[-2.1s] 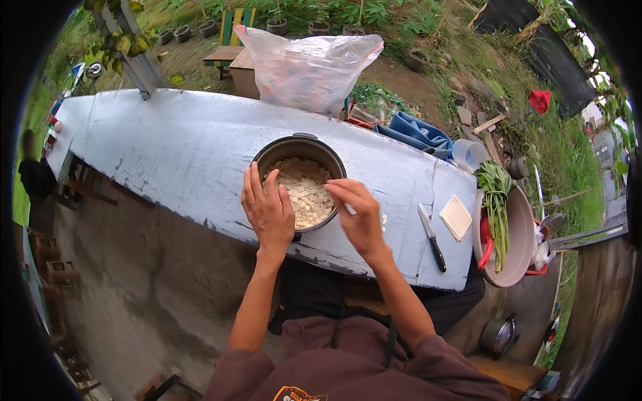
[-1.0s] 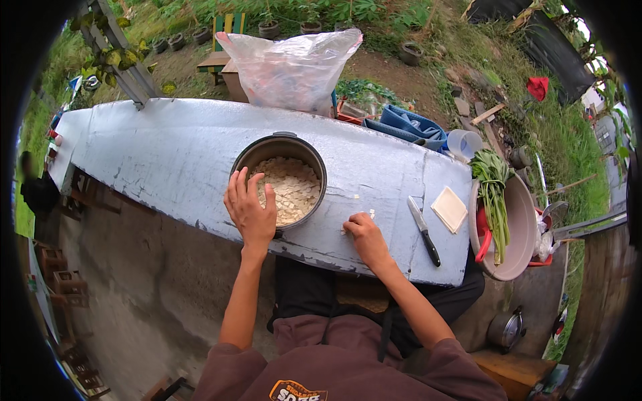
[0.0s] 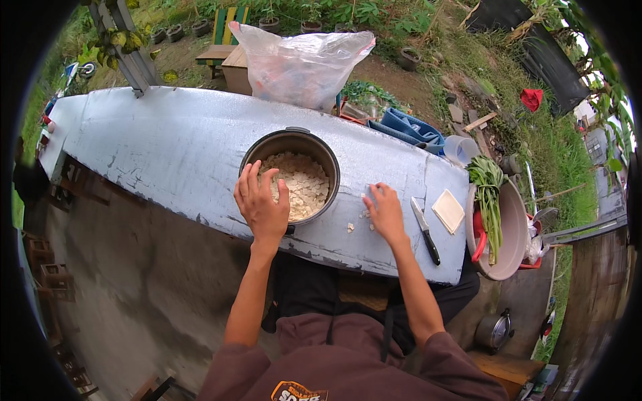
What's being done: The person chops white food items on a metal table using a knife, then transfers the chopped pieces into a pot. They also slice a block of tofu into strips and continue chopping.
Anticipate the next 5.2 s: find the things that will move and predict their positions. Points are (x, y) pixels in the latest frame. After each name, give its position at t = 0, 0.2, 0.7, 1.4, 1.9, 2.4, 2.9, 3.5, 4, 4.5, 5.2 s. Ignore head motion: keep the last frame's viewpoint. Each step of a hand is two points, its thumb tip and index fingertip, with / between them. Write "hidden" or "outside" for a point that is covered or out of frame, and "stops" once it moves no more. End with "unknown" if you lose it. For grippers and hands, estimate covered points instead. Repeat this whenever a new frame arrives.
right hand: (365, 199)/(371, 187) (344, 224)/(354, 207) (349, 234)/(345, 227) (356, 194)/(360, 178) (351, 235)/(352, 226) (360, 219)/(361, 215) (341, 187)/(342, 175) (354, 234)/(353, 223) (360, 205)/(361, 198) (351, 223)/(356, 211) (351, 224)/(353, 213)

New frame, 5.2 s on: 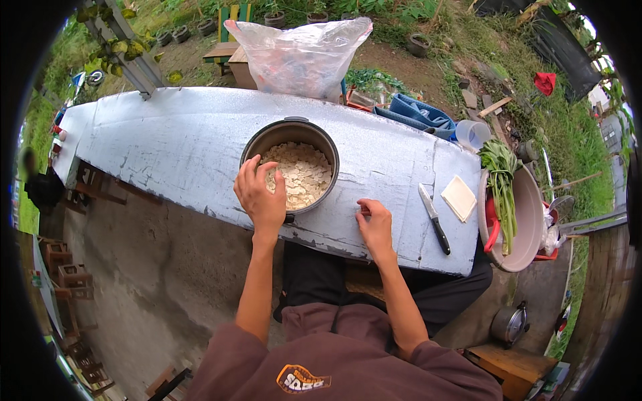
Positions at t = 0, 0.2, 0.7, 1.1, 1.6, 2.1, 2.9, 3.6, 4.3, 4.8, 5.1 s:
black-handled knife: (434, 219) (434, 219) (434, 219) (434, 219) (471, 222) (473, 222) (470, 217) (420, 203) (421, 204) (424, 204) (430, 204)
thin square tofu sheet: (458, 197) (458, 197) (458, 197) (458, 197) (458, 197) (459, 197) (463, 207) (368, 192) (373, 193) (377, 197) (390, 200)
small white tofu piece: (360, 209) (359, 206) (322, 171) hidden hidden hidden hidden hidden hidden hidden hidden
left hand: (277, 173)/(273, 166) (277, 174)/(274, 167) (280, 174)/(276, 166) (364, 217)/(366, 207) (418, 222)/(423, 213) (450, 216)/(452, 200) (446, 199)/(448, 195) (365, 196)/(362, 177) (381, 218)/(379, 213) (377, 217)/(377, 214) (378, 194)/(379, 189)
right hand: (358, 212)/(359, 201) (360, 209)/(361, 201) (326, 178)/(330, 174) (416, 216)/(423, 207) (454, 229)/(465, 221) (454, 229)/(467, 222) (452, 225)/(463, 216) (414, 212)/(418, 201) (409, 213)/(415, 203) (413, 211)/(418, 202) (419, 211)/(424, 201)

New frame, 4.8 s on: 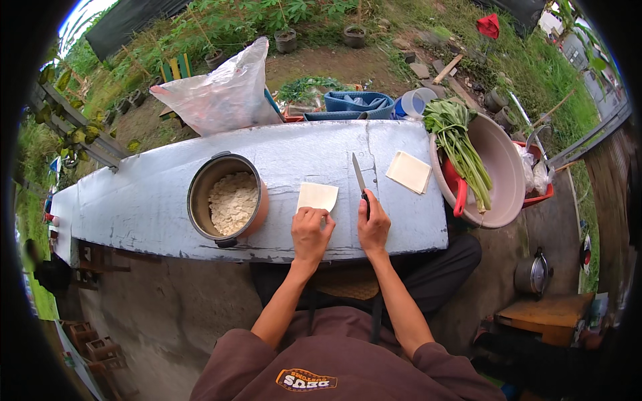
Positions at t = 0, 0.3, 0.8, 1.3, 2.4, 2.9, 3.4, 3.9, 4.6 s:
black-handled knife: (363, 190) (370, 188) (375, 188) (371, 189) (338, 195) (339, 199) (343, 212) (348, 227) (340, 201)
left hand: (327, 218)/(326, 215) (309, 196)/(307, 191) (327, 166)/(332, 153) (334, 210)/(332, 192) stops
right hand: (362, 201)/(366, 190) (370, 198)/(373, 187) (373, 199)/(377, 189) (369, 202)/(374, 190) (335, 213)/(338, 188) (336, 214)/(337, 186) (342, 229)/(341, 199) (349, 247)/(346, 216) (338, 216)/(338, 188)

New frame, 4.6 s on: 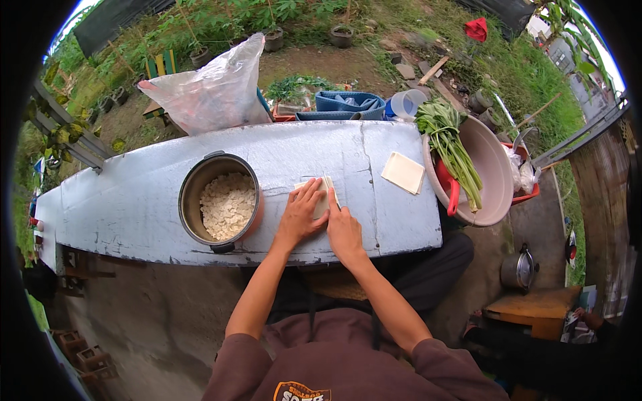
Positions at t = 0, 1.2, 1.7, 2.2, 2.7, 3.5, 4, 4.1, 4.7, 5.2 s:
black-handled knife: (336, 203) (334, 207) (339, 223) (340, 215) (331, 205) (328, 203) (333, 220) (336, 225) (332, 209) (326, 206)
right hand: (333, 217)/(333, 189) (330, 219)/(330, 190) (338, 240)/(336, 209) (344, 246)/(343, 216) (327, 217)/(327, 190) (324, 214)/(324, 184) (334, 239)/(331, 206) (336, 244)/(333, 211) (333, 230)/(332, 199) (323, 218)/(323, 188)

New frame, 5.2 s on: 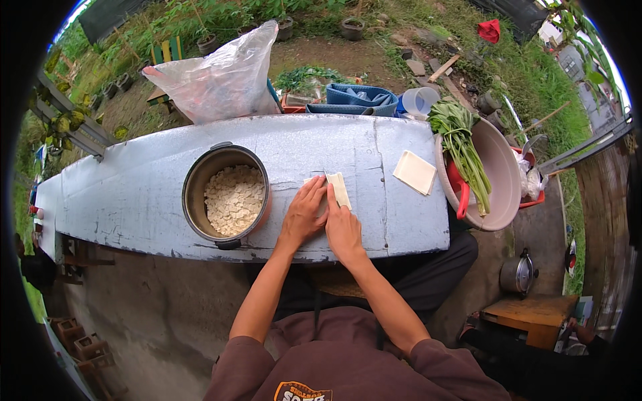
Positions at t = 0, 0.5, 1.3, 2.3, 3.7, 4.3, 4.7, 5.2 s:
black-handled knife: (334, 202) (336, 207) (341, 209) (332, 208) (328, 204) (327, 208) (333, 228) (324, 203)
left hand: (327, 209)/(327, 184) (330, 207)/(325, 185) (325, 206)/(322, 187) (326, 210)/(322, 188) (320, 210)/(319, 189) stops
right hand: (331, 214)/(333, 184) (333, 224)/(334, 192) (340, 230)/(341, 198) (330, 223)/(330, 192) (322, 216)/(325, 189) (325, 223)/(326, 192) (333, 252)/(332, 219) (323, 219)/(325, 191)

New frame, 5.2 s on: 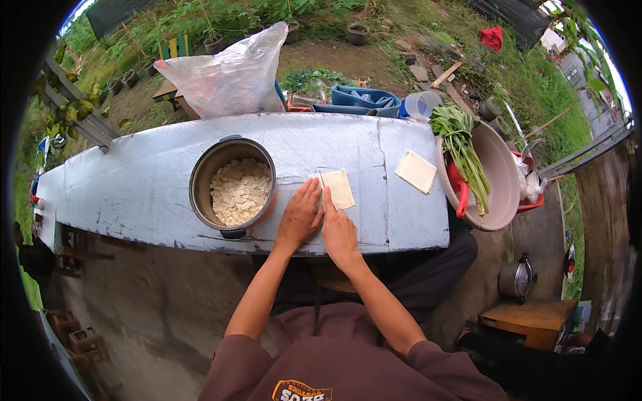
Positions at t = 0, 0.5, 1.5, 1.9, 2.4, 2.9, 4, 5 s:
black-handled knife: (328, 199) (326, 200) (334, 224) (325, 199) (323, 201) (325, 208) (318, 198) (323, 213)
right hand: (326, 216)/(329, 188) (322, 213)/(326, 185) (334, 249)/(334, 217) (326, 219)/(326, 190) (320, 217)/(322, 188) (322, 223)/(324, 193) (316, 210)/(320, 184) (323, 229)/(323, 200)

